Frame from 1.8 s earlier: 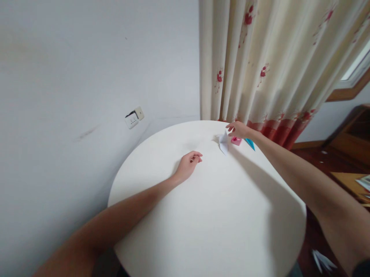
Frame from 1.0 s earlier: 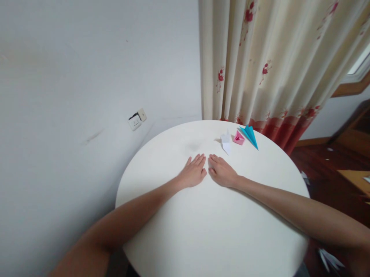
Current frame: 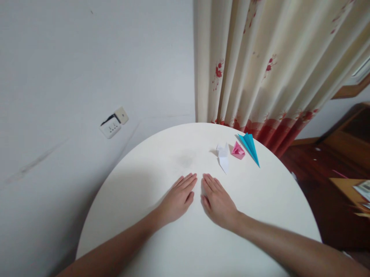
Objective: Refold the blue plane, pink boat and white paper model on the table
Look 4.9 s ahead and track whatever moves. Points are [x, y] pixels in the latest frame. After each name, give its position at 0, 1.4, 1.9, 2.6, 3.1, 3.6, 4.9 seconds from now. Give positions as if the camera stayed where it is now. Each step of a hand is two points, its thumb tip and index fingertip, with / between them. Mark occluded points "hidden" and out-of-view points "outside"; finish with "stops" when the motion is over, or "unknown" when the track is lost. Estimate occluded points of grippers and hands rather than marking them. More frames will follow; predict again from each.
white paper model: [223, 157] [219, 159] [199, 199] [195, 206] [200, 201] [200, 192] [197, 191]
left hand: [192, 192]/[200, 179] [191, 187]/[198, 181] [189, 191]/[191, 178] [186, 185]/[189, 185] [182, 178]/[187, 173] [191, 186]/[196, 187] [196, 191]/[194, 201]
right hand: [205, 196]/[201, 180] [221, 154]/[219, 152] [197, 195]/[197, 192] [195, 201]/[193, 204] [192, 203]/[198, 201] [198, 190]/[199, 197] [196, 189]/[194, 194]

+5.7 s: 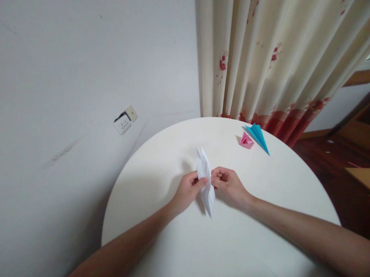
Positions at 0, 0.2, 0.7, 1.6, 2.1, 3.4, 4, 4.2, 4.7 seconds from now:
white paper model: [206, 181] [206, 182] [205, 175] [205, 167] [203, 167] [207, 178] [207, 176] [206, 176] [204, 178]
left hand: [210, 178]/[210, 181] [209, 178]/[209, 179] [207, 176]/[200, 178] [206, 177]/[198, 171] [205, 176]/[196, 173] [211, 182]/[202, 177] [203, 172]/[199, 168] [208, 177]/[201, 167] [209, 178]/[204, 170]
right hand: [208, 179]/[212, 181] [208, 178]/[211, 181] [206, 181]/[207, 176] [205, 184]/[209, 179] [203, 190]/[207, 177] [208, 177]/[213, 183] [210, 175]/[214, 177] [210, 178]/[216, 159] [212, 180]/[208, 175]

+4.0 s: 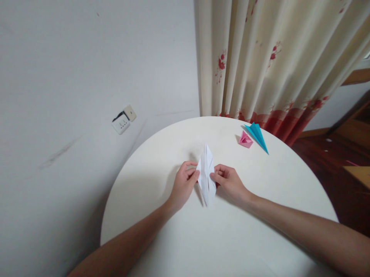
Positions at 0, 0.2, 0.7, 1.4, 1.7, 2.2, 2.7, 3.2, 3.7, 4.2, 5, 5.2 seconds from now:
white paper model: [206, 175] [205, 174] [202, 176] [206, 180] [205, 181] [208, 182] [209, 182] [213, 183] [208, 177] [205, 176] stops
left hand: [202, 171]/[198, 167] [207, 175]/[200, 165] [207, 176]/[203, 169] [204, 179]/[204, 171] [207, 182]/[205, 172] [207, 183]/[209, 175] [207, 182]/[209, 178] [207, 177]/[197, 181] [202, 172]/[196, 171] [208, 179]/[202, 165] [200, 180]/[201, 162] [197, 179]/[199, 160]
right hand: [209, 173]/[213, 176] [209, 177]/[215, 157] [211, 179]/[207, 174] [208, 175]/[212, 177] [208, 178]/[209, 173] [209, 175]/[208, 176] [210, 175]/[211, 177] [212, 178]/[211, 172] [210, 169]/[217, 172] [211, 170]/[212, 161] [210, 182]/[203, 166] [209, 183]/[203, 167]

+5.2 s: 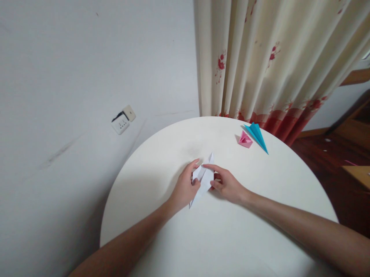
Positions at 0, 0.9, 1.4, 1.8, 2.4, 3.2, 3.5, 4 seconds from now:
white paper model: [203, 178] [204, 174] [204, 174] [202, 174] [203, 169] [205, 164] [197, 165] [199, 165]
left hand: [196, 180]/[199, 161] [201, 178]/[201, 164] [199, 173]/[204, 164] [194, 168]/[198, 160] [190, 165]/[190, 157] [193, 171]/[192, 177] [190, 167]/[190, 165] [192, 170]/[193, 166]
right hand: [209, 183]/[203, 167] [210, 180]/[208, 167] [210, 172]/[213, 178] [214, 170]/[211, 173] [210, 178]/[212, 159] [226, 162]/[223, 154] [223, 160]/[220, 157] [212, 174]/[211, 162]

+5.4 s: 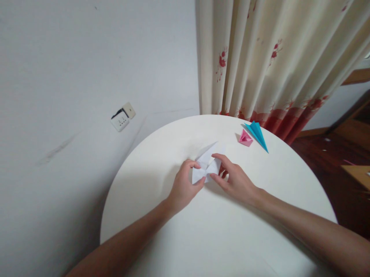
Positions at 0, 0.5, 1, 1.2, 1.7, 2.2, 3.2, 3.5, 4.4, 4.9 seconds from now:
white paper model: [205, 165] [201, 166] [202, 167] [199, 166] [197, 157] [206, 162] [192, 168] [166, 157] [156, 155] [156, 155]
pink paper boat: [246, 138] [246, 138] [246, 138] [246, 138] [246, 138] [246, 138] [246, 138] [246, 138] [205, 170] [206, 175]
left hand: [203, 178]/[200, 169] [194, 165]/[193, 167] [194, 165]/[192, 169] [188, 162]/[187, 167] [178, 156]/[175, 156] [183, 154]/[176, 145] [188, 163]/[188, 152] [167, 152]/[165, 144] [204, 173]/[206, 172] [202, 174]/[206, 175]
right hand: [213, 176]/[211, 156] [215, 173]/[211, 174] [215, 174]/[207, 172] [216, 172]/[211, 174] [225, 163]/[220, 164] [227, 149]/[230, 152] [208, 184]/[206, 169] [233, 152]/[231, 146] [208, 188]/[208, 192] [212, 179]/[211, 185]

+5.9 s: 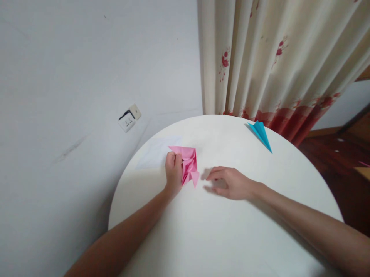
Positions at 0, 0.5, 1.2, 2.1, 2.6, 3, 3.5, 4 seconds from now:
pink paper boat: [188, 164] [206, 170] [210, 174] [210, 175] [211, 156] [210, 159] [217, 155] [206, 157]
left hand: [181, 154]/[179, 160] [197, 161]/[195, 167] [207, 171]/[210, 170] [203, 168]/[208, 168] [196, 162]/[193, 159] [207, 170]/[198, 160] [212, 178]/[205, 155] [206, 173]/[203, 155]

